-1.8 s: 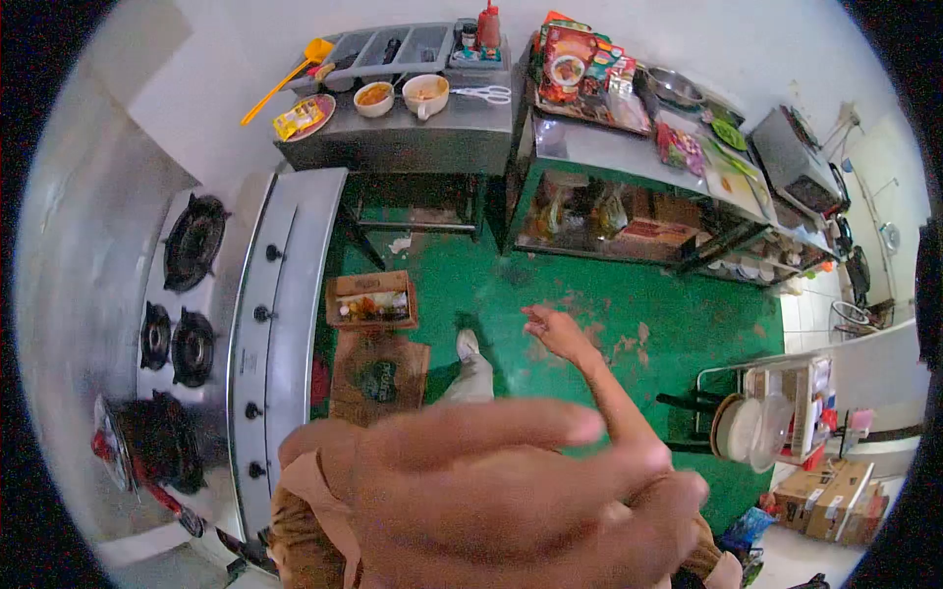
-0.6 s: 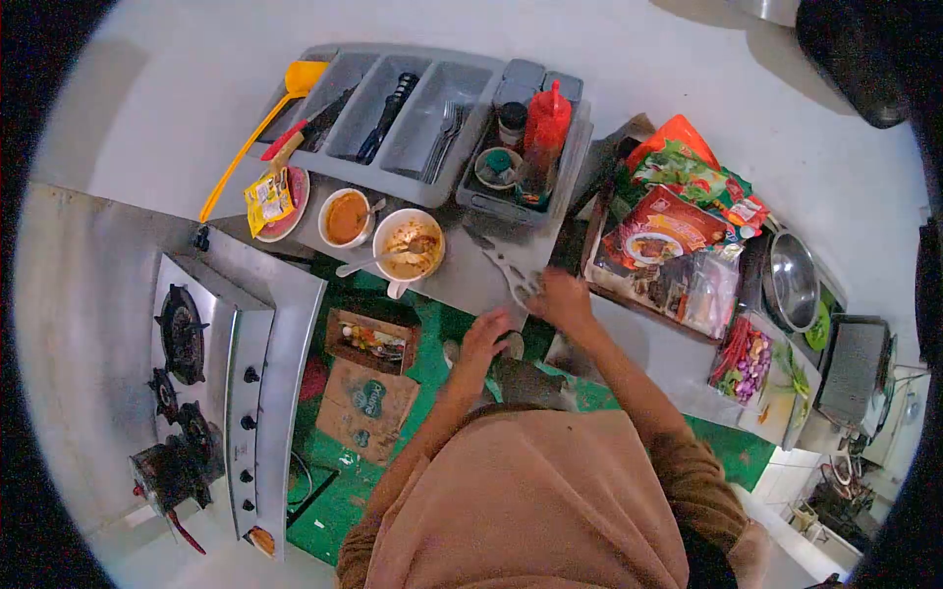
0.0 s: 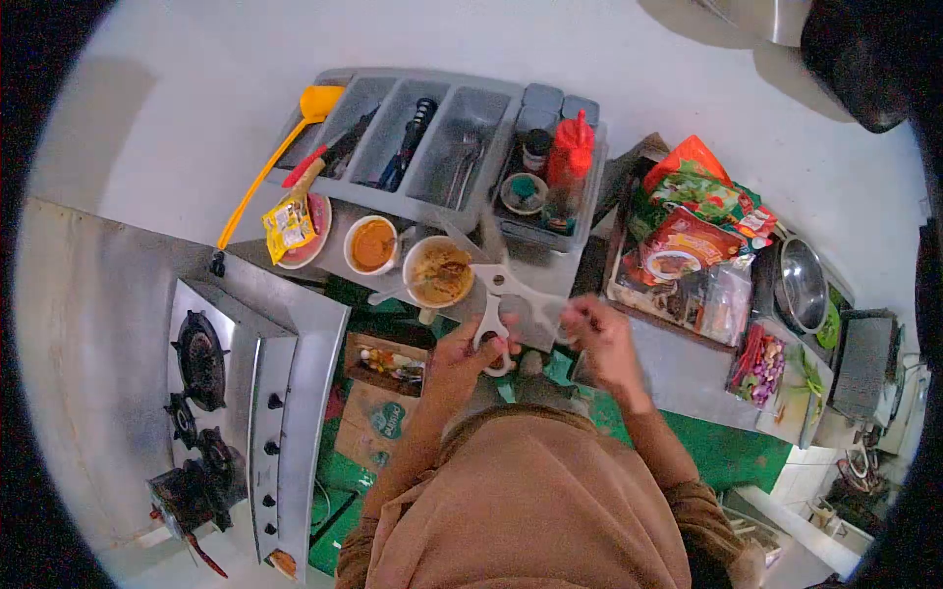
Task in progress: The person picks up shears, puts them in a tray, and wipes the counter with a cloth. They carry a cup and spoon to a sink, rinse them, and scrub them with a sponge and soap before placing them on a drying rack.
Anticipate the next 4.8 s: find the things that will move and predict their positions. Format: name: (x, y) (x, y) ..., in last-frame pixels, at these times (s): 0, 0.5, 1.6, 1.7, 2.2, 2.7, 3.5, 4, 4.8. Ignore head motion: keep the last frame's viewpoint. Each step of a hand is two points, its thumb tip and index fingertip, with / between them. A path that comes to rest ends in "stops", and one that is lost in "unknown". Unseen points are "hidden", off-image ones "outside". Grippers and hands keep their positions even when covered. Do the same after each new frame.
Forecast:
white-handled kitchen shears: (498, 283) (398, 256) (345, 153) stops
small white bowl of orange sauce: (373, 246) (373, 246) (373, 246) (373, 246) (373, 246) (372, 244) (362, 235) (355, 235) (344, 230)
small metal spoon: (402, 236) (402, 236) (402, 236) (402, 236) (402, 236) (405, 238) (379, 254) (357, 268) (335, 264)
left hand: (500, 340)/(504, 318) (391, 315)/(405, 291) (293, 193)/(301, 185) (307, 194)/(305, 183) (323, 276)/(329, 272) (364, 276)/(356, 267) (340, 249)/(335, 240) (330, 237)/(329, 224) (285, 291)/(286, 285)
right hand: (563, 318)/(564, 313) (451, 310)/(451, 315) (330, 180)/(344, 152) (324, 183)/(337, 152) (473, 263)/(477, 265) (405, 304)/(408, 298) (427, 293)/(428, 289) (442, 292)/(444, 288) (407, 318)/(414, 313)

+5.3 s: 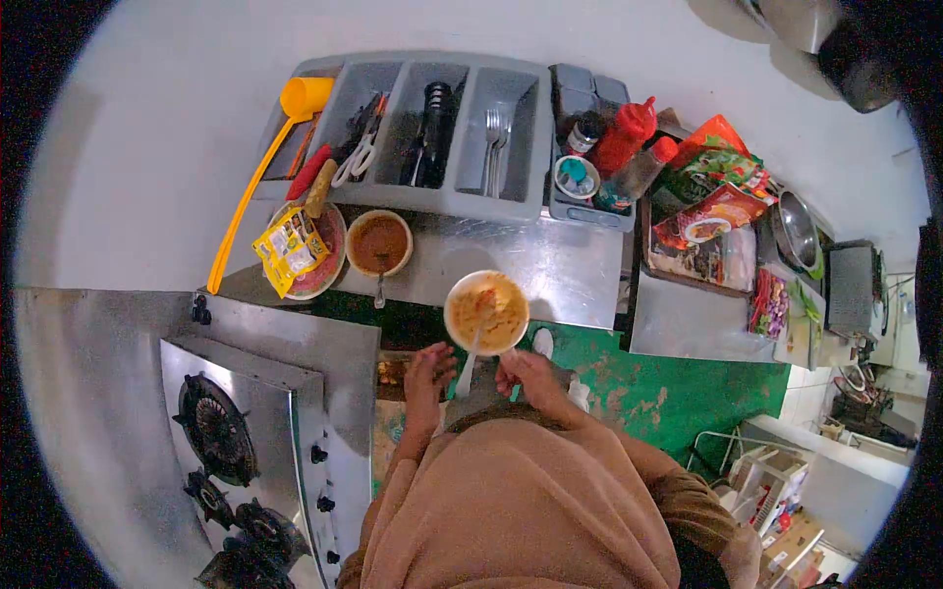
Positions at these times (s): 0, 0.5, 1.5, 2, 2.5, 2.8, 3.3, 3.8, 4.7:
large white cup with handle: (486, 312) (537, 332) (556, 268) (545, 309) (491, 538) outside outside outside outside
long metal spoon: (474, 349) (550, 369) (541, 346) (536, 336) (485, 546) outside outside outside outside
orange cloth: hidden hidden hidden outside outside outside outside (354, 585) (550, 506)
left hand: (432, 352)/(443, 348) (456, 358)/(472, 350) (585, 342)/(578, 321) (558, 347)/(567, 343) (525, 539)/(520, 522) outside outside outside outside
right hand: (508, 357)/(503, 374) (562, 373)/(556, 389) (599, 324)/(598, 314) (623, 353)/(620, 351) (539, 425)/(536, 420) (460, 562)/(455, 556) outside (364, 580)/(358, 579) (577, 490)/(573, 480)

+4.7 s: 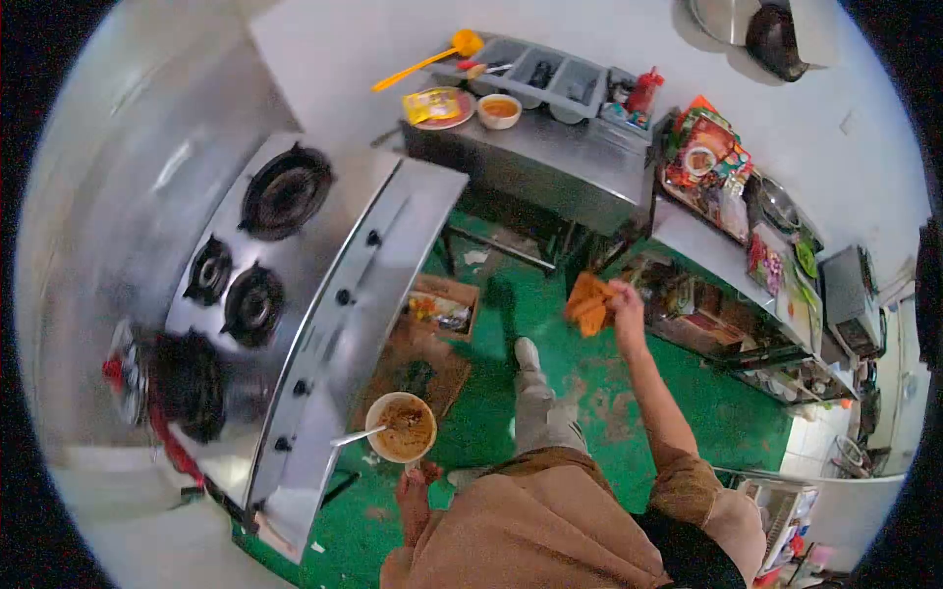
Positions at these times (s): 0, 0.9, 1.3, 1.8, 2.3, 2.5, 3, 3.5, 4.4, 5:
large white cup with handle: (401, 427) (504, 179) (503, 160) (499, 151) (486, 165) (493, 159) (529, 159) (574, 156) (646, 181) (643, 182)
long metal spoon: (370, 431) (481, 177) (487, 156) (485, 147) (471, 161) (480, 154) (519, 147) (562, 137) (637, 158) (632, 160)
orange cloth: (589, 302) (556, 147) (590, 142) (619, 161) (539, 145) (621, 161) (614, 162) (715, 211) (682, 229) (683, 228)
left hand: (417, 471)/(423, 464) (507, 223)/(511, 233) (498, 195)/(501, 209) (492, 187)/(498, 196) (481, 202)/(488, 213) (485, 193)/(491, 203) (515, 187)/(521, 201) (567, 179)/(566, 187) (644, 204)/(641, 210) (642, 204)/(637, 210)
right hand: (614, 296)/(609, 285) (558, 171)/(544, 155) (584, 161)/(580, 146) (613, 178)/(611, 172) (543, 169)/(530, 152) (620, 181)/(617, 168) (608, 184)/(606, 171) (719, 223)/(714, 222) (683, 241)/(682, 232) (681, 243)/(681, 232)

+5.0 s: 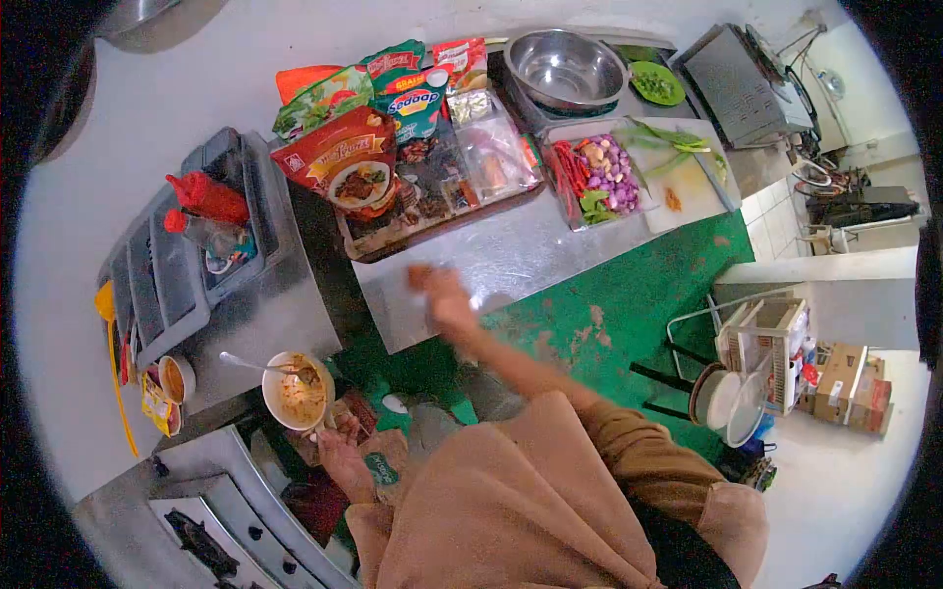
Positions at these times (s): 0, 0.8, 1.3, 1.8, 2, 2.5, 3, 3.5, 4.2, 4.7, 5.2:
large white cup with handle: (298, 390) (280, 417) (263, 432) (250, 459) (250, 466) (248, 479) (255, 498) stops
long metal spoon: (265, 367) (248, 397) (235, 407) (225, 437) (225, 447) (227, 472) (232, 495) stops
orange cloth: (421, 277) (265, 367) (282, 355) (126, 484) (125, 487) (125, 486) hidden (145, 476) (122, 510) (117, 517) (138, 475)
left hand: (320, 436)/(328, 421) (303, 458)/(313, 440) (281, 470)/(295, 458) (269, 496)/(279, 482) (270, 500)/(280, 486) (273, 502)/(283, 488) (283, 517)/(289, 501) stops
right hand: (436, 294)/(426, 277) (389, 329)/(365, 312) (412, 299)/(402, 288) (253, 384)/(240, 369) (257, 377)/(245, 362) (243, 340)/(233, 332) (179, 379)/(170, 372) (284, 361)/(269, 359) (245, 364)/(228, 356) (248, 385)/(228, 361) (260, 319)/(254, 314)

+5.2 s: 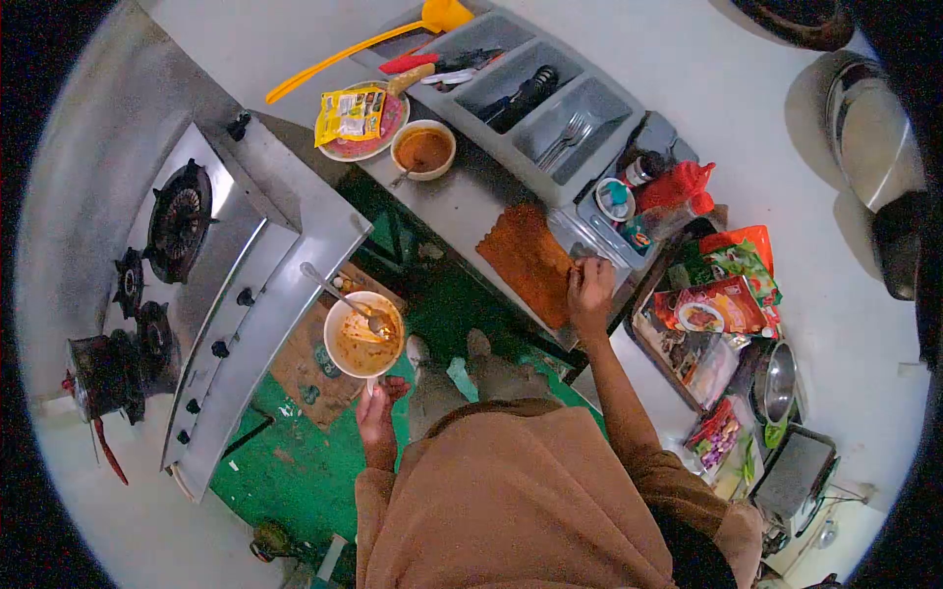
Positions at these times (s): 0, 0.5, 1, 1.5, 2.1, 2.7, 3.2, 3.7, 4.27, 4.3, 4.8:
large white cup with handle: (364, 334) (375, 330) (347, 369) (297, 477) (283, 468) (221, 446) (153, 397) (98, 322) (74, 221) (73, 215) (83, 166)
long metal spoon: (343, 297) (356, 292) (321, 333) (274, 464) (268, 466) (207, 443) (144, 390) (93, 316) (71, 218) (70, 212) (82, 162)
orange cloth: (530, 262) (475, 277) (280, 402) (239, 569) (239, 569) (239, 569) hidden hidden hidden hidden hidden
left hand: (375, 388)/(391, 380) (384, 386)/(398, 371) (363, 422)/(376, 405) (323, 506)/(329, 490) (303, 480)/(303, 463) (234, 460)/(238, 448) (161, 412)/(168, 402) (102, 336)/(108, 330) (74, 235)/(77, 238) (73, 229)/(76, 233) (83, 175)/(85, 176)
right hand: (578, 270)/(585, 264) (538, 271)/(543, 247) (482, 268)/(486, 230) (351, 413)/(343, 406) (521, 242)/(524, 240) (471, 278)/(480, 270) (327, 329)/(334, 328) (144, 243)/(146, 236) (178, 229)/(184, 228) (175, 225)/(181, 225) (80, 144)/(83, 141)

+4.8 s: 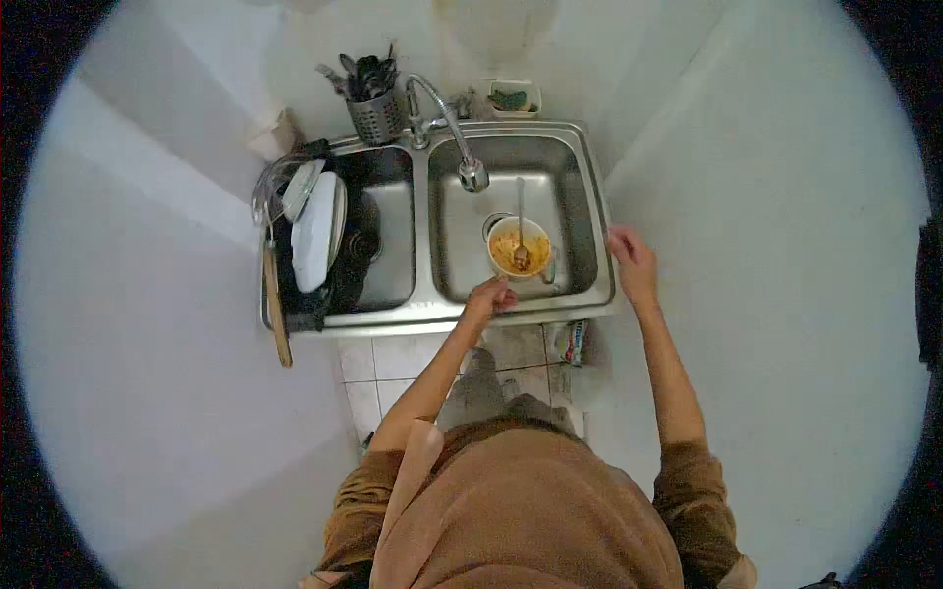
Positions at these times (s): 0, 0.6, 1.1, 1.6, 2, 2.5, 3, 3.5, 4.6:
large white cup with handle: (519, 247) (504, 251) (497, 247) (500, 238) (504, 236) (503, 225) (498, 244) (494, 246) (500, 267)
long metal spoon: (520, 225) (506, 224) (497, 221) (509, 208) (509, 227) (511, 218) (526, 222) (533, 230) (528, 233)
chrome faucet lever: (461, 107) (453, 114) (451, 135) stops
left hand: (503, 277)/(507, 293) (487, 275)/(488, 289) (478, 267)/(491, 280) (483, 258)/(491, 275) (486, 255)/(489, 273) (490, 246)/(488, 265) (489, 262)/(490, 277) (481, 266)/(485, 274) (467, 277)/(462, 273)
right hand: (612, 242)/(611, 236) (446, 117)/(444, 95) (465, 152)/(458, 132) (507, 204)/(511, 203) (511, 216)/(509, 213) (519, 220)/(517, 220) (537, 218)/(535, 223) (541, 226)/(540, 230) (537, 228)/(537, 230)

